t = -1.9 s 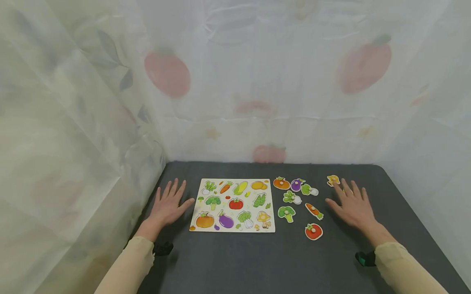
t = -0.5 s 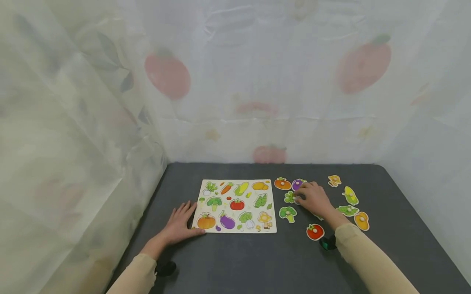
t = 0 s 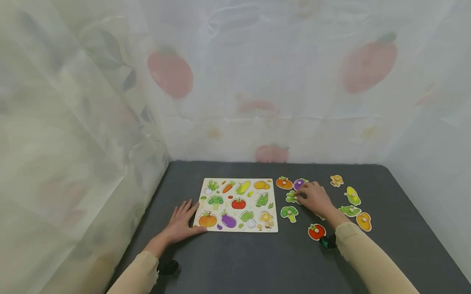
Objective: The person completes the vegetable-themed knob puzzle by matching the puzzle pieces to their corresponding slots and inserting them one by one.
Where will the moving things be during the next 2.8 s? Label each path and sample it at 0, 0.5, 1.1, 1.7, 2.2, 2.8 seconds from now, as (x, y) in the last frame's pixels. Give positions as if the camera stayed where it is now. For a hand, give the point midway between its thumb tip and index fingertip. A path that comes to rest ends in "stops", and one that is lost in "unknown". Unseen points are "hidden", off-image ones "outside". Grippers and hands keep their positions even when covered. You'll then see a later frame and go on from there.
white radish puzzle piece with green leaves: (294, 197) (295, 197) (296, 200) (296, 200) (291, 193) (242, 189)
right hand: (291, 199) (292, 200) (293, 201) (293, 201) (287, 194) (237, 189)

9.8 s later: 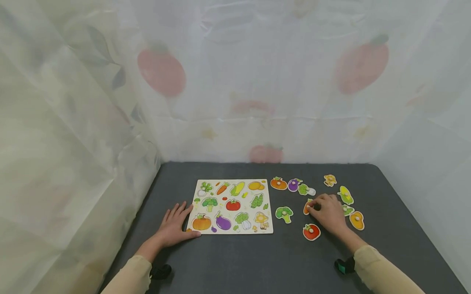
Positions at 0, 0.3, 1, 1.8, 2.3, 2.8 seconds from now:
orange carrot puzzle piece: (308, 207) (308, 208) (308, 207) (286, 189) (267, 183) (246, 185)
right hand: (306, 209) (305, 209) (305, 209) (281, 191) (261, 185) (240, 187)

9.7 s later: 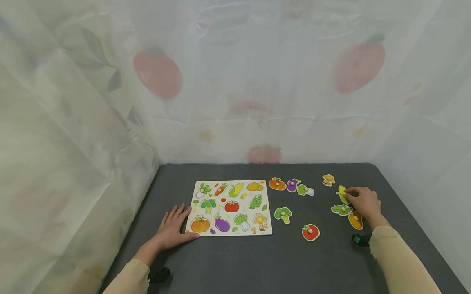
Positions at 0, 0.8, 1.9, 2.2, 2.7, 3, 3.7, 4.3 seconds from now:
yellow corn puzzle piece: (344, 194) (343, 194) (342, 193) (327, 186) (289, 182) (270, 183) (247, 188) (237, 190)
right hand: (342, 195) (342, 195) (340, 194) (326, 187) (286, 182) (266, 182) (242, 187) (234, 189)

